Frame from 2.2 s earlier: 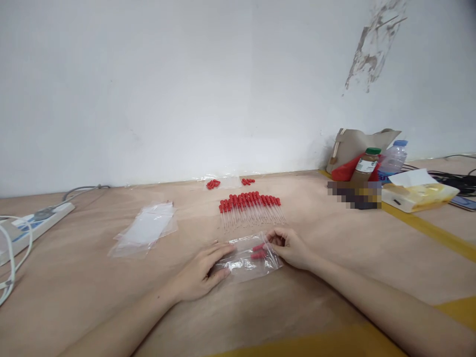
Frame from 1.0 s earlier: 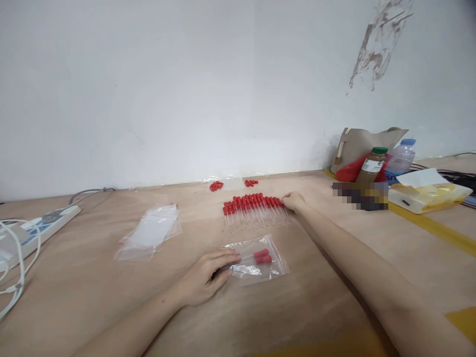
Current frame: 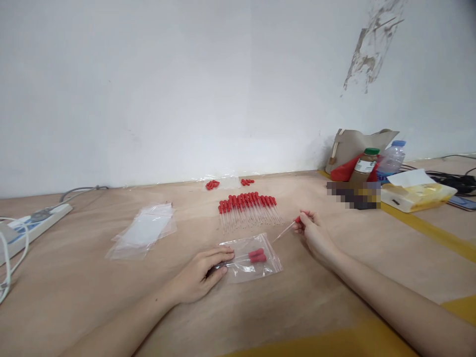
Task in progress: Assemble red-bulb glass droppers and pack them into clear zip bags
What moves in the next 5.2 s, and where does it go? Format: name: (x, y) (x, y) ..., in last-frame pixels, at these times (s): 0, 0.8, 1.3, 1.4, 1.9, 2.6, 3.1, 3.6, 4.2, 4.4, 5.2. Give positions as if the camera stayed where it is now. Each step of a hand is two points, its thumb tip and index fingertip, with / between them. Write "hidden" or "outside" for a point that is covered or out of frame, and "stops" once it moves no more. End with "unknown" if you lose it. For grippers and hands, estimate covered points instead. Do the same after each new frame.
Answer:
red-bulb glass dropper: (289, 228) (246, 250) stops
red-bulb glass dropper: hidden hidden (279, 209) (279, 209) (280, 209) (287, 210) (283, 220) (277, 227) (266, 233) (254, 242) (246, 246)
left hand: (225, 268)/(238, 257) (225, 269)/(236, 248) (227, 269)/(231, 261) (227, 268)/(233, 261) (226, 269)/(235, 257) (226, 268)/(234, 258) (227, 268)/(235, 257) (227, 268)/(235, 258) (226, 268)/(235, 250) (227, 268)/(235, 249) (227, 270)/(243, 268)
right hand: (299, 213)/(301, 213) (266, 244)/(260, 248) (274, 204)/(278, 203) (271, 206)/(276, 205) (274, 206)/(280, 202) (283, 206)/(285, 202) (285, 213)/(293, 205) (277, 225)/(288, 217) (270, 233)/(275, 229) (267, 238)/(266, 232) (273, 202)/(276, 198)

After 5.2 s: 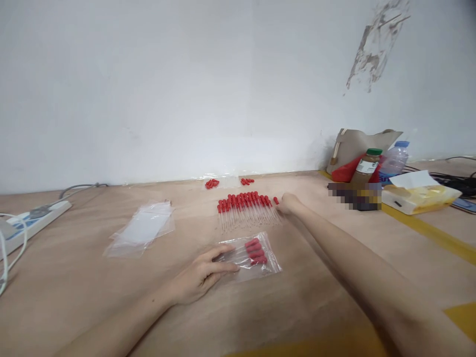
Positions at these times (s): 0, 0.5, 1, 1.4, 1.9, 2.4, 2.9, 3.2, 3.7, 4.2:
clear zip bag: (249, 257) (247, 255) (245, 253) (244, 253) (243, 254) (245, 254) (250, 261) (269, 242) (284, 219) (293, 203)
red-bulb glass dropper: (248, 256) (246, 253) (244, 251) (244, 250) (244, 251) (245, 252) (249, 258) (267, 241) hidden hidden
red-bulb glass dropper: (246, 251) (244, 249) (242, 247) (242, 246) (243, 247) (243, 248) (248, 253) (265, 235) hidden hidden
red-bulb glass dropper: (244, 246) (241, 245) (239, 243) (240, 243) (240, 243) (242, 244) (246, 249) (263, 230) hidden hidden
red-bulb glass dropper: (279, 207) (287, 220) (282, 238) (269, 255) (250, 261) (248, 264) (251, 275) (269, 258) hidden hidden
left hand: (225, 271)/(241, 269) (224, 271)/(241, 267) (226, 274)/(240, 264) (227, 276)/(239, 256) (227, 275)/(239, 256) (227, 275)/(239, 255) (227, 281)/(240, 259) (193, 236)/(195, 225) (151, 227)/(150, 232) unknown
right hand: (273, 203)/(276, 198) (285, 215)/(290, 201) (283, 227)/(290, 224) (280, 254)/(279, 248) (268, 252)/(269, 254) (267, 246)/(275, 250) (261, 245)/(271, 250) (282, 221)/(278, 224) unknown

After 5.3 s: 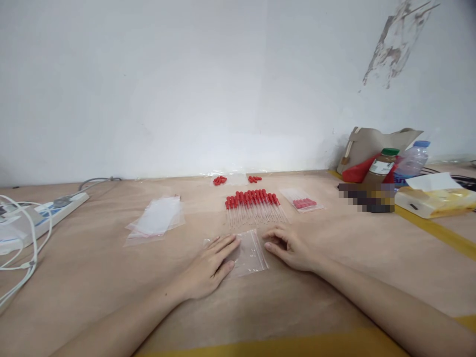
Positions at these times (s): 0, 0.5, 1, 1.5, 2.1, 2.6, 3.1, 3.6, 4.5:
clear zip bag: (239, 253) (240, 253) (249, 252) (251, 252) stops
red-bulb glass dropper: hidden hidden hidden (273, 199) (293, 198) (288, 232) (272, 251) (272, 251) (259, 256)
right hand: (267, 246)/(262, 243) (271, 299)/(246, 261) (274, 252)/(269, 254) (265, 190)/(265, 194) (292, 187)/(296, 187) (296, 219)/(300, 222) (284, 249)/(284, 248) (282, 251)/(283, 248) (272, 193)/(274, 196)

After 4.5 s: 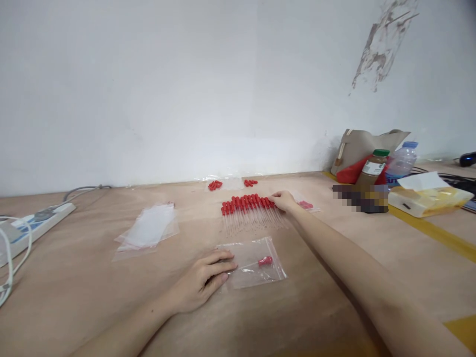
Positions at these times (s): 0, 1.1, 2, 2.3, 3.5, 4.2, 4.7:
red-bulb glass dropper: (277, 206) (253, 266) (254, 261) stops
red-bulb glass dropper: hidden (288, 213) (294, 223) (291, 232) (254, 256) stops
red-bulb glass dropper: hidden hidden hidden hidden (271, 208) (286, 212) (271, 242)
left hand: (225, 274)/(240, 265) (227, 274)/(239, 259) (227, 273)/(241, 262) (229, 276)/(241, 260) (227, 277)/(241, 262) (228, 277)/(240, 259) (229, 277)/(239, 255)
right hand: (269, 197)/(271, 199) (273, 259)/(267, 260) (293, 214)/(292, 204) (292, 226)/(297, 219) (266, 201)/(269, 200) (292, 193)/(292, 195) (282, 230)/(286, 231)

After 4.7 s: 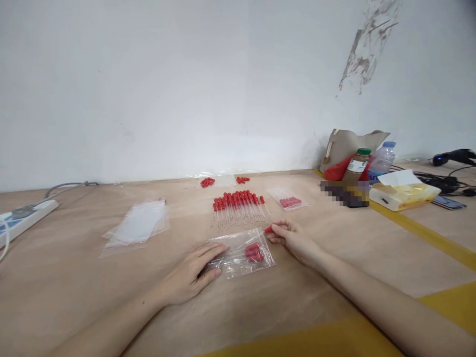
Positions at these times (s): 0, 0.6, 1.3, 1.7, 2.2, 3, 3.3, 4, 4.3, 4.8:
clear zip bag: (242, 253) (243, 252) (244, 251) (245, 250) (244, 250) (243, 249) (244, 249) (244, 250) (248, 256) (281, 221)
red-bulb glass dropper: (260, 235) (241, 245) (240, 242) (240, 242) (240, 242) (240, 242) (240, 242) hidden hidden hidden
red-bulb glass dropper: (265, 206) (265, 206) (265, 206) (265, 206) (281, 216) (276, 227) (277, 228) (244, 250) (246, 255) (281, 221)
left hand: (219, 270)/(229, 248) (219, 269)/(231, 250) (218, 268)/(231, 250) (219, 269)/(231, 258) (219, 269)/(234, 254) (219, 271)/(233, 251) (219, 270)/(232, 252) (219, 270)/(233, 249) (220, 274)/(235, 251) (219, 273)/(229, 249)
right hand: (271, 224)/(275, 225) (263, 249)/(263, 242) (267, 232)/(270, 232) (262, 204)/(265, 203) (281, 205)/(286, 195) (276, 222)/(283, 219) (277, 223)/(286, 221) (261, 238)/(257, 237) (260, 237)/(265, 238) (294, 209)/(288, 211)

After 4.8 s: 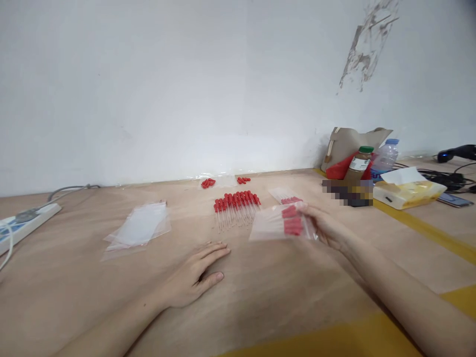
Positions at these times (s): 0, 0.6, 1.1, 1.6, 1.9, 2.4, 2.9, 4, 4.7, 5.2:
clear zip bag: (282, 222) (282, 201) (277, 201) stops
clear zip bag: hidden (140, 225) (140, 225) (138, 226) (183, 240) (219, 279) (235, 273) (241, 269) (244, 260) (250, 261)
red-bulb glass dropper: hidden hidden (260, 205) (260, 204) (278, 203) (270, 232) (275, 232) (258, 261) (250, 267) (251, 266)
left hand: (220, 275)/(230, 251) (220, 277)/(232, 257) (155, 222)/(148, 216) (146, 225)/(148, 232) (181, 235)/(192, 237) (226, 283)/(221, 247) (234, 299)/(245, 270) (235, 293)/(249, 255) (227, 280)/(237, 258) (225, 275)/(241, 265)
right hand: (295, 209)/(289, 211) (291, 200)/(299, 196) (261, 204)/(260, 202) (254, 202)/(257, 196) (274, 199)/(274, 195) (269, 226)/(275, 216) (276, 226)/(281, 214) (269, 261)/(267, 254) (270, 264)/(260, 268) (260, 204)/(261, 201)

